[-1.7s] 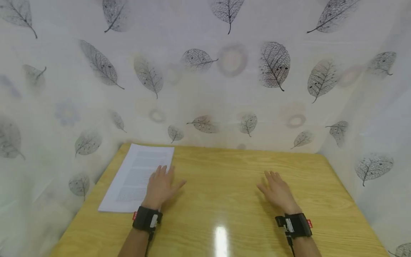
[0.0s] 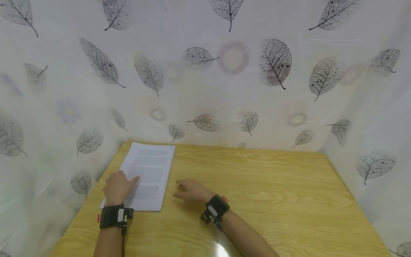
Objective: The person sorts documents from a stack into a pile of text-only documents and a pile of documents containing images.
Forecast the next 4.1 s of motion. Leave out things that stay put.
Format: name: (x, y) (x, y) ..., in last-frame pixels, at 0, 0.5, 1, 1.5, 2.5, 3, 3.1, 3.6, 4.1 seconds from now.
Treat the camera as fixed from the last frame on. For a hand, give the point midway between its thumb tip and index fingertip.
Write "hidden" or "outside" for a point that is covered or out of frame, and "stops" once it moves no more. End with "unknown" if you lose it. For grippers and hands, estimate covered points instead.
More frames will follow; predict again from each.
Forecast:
text-only paper document: (142, 174) (142, 174) (143, 174) (150, 173) (165, 175) (185, 177) (190, 176) (214, 179) (229, 177)
left hand: (128, 178) (124, 187) (121, 187) (122, 178) (138, 182) (158, 189) (164, 189) (186, 198) (204, 184)
right hand: (174, 188) (163, 200) (160, 199) (162, 189) (183, 180) (204, 186) (208, 185) (236, 188) (250, 187)

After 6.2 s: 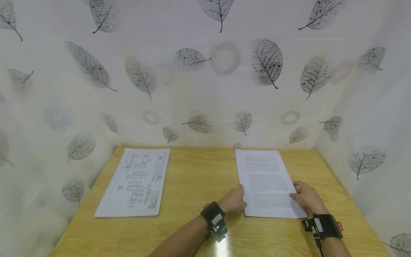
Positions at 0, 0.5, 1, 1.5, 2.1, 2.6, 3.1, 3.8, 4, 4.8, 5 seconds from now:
left hand: (244, 198) (244, 202) (244, 201) (238, 191) (203, 179) (179, 175) (150, 175) (114, 190) (115, 191) (114, 185) (115, 184)
right hand: (293, 190) (294, 191) (295, 192) (280, 186) (236, 181) (202, 185) (177, 191) (158, 199) stops

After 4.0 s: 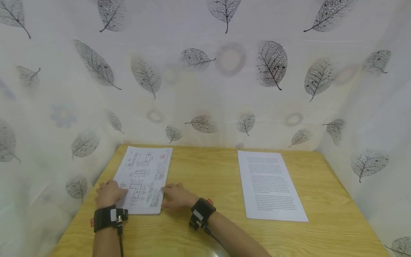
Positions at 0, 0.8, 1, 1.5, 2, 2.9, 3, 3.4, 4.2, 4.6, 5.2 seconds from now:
paper document with technical drawings: (139, 178) (142, 178) (142, 178) (141, 178) (142, 178) (153, 173) (153, 175) (165, 176) (205, 180) stops
left hand: (117, 189) (117, 183) (118, 182) (116, 185) (116, 181) (123, 172) (126, 175) (139, 176) (182, 181) (184, 185) (185, 187)

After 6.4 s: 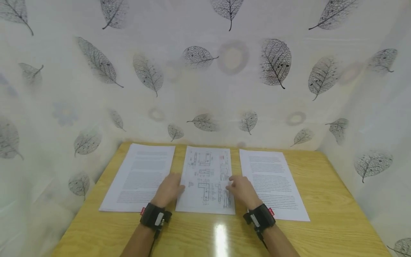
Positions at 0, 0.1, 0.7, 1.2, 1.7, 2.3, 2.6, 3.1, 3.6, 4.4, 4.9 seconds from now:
text-only paper document: (141, 176) (141, 176) (141, 176) (141, 176) (141, 176) (149, 177) (152, 175) (150, 173) (157, 167) (197, 157) (213, 156)
left hand: (182, 185) (180, 181) (159, 173) (130, 179) (125, 189) (124, 181) (129, 180) (123, 173) (128, 170) (173, 168) (188, 171)
right hand: (227, 185) (222, 182) (188, 181) (170, 185) (160, 192) (159, 186) (161, 183) (164, 181) (174, 175) (218, 168) (235, 166)

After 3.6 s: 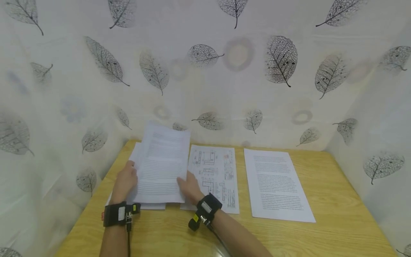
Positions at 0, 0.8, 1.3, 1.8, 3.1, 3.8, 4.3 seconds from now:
text-only paper document: (161, 164) (201, 155) (217, 155) (229, 154) (270, 165) (275, 176) (276, 179)
left hand: (133, 167) (177, 166) (192, 170) (204, 169) (243, 179) (255, 183) (253, 191)
right hand: (178, 173) (222, 167) (238, 166) (250, 163) (296, 185) (304, 192) (306, 193)

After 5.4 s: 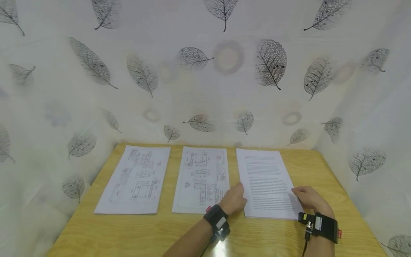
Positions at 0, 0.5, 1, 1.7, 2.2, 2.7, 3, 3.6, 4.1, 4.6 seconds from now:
left hand: (243, 194) (236, 185) (205, 184) (180, 174) (157, 172) (140, 173) (126, 177) (119, 187) (116, 192) (115, 191)
right hand: (294, 191) (290, 179) (272, 179) (249, 174) (219, 174) (190, 181) (176, 185) (163, 192) (158, 195) (158, 195)

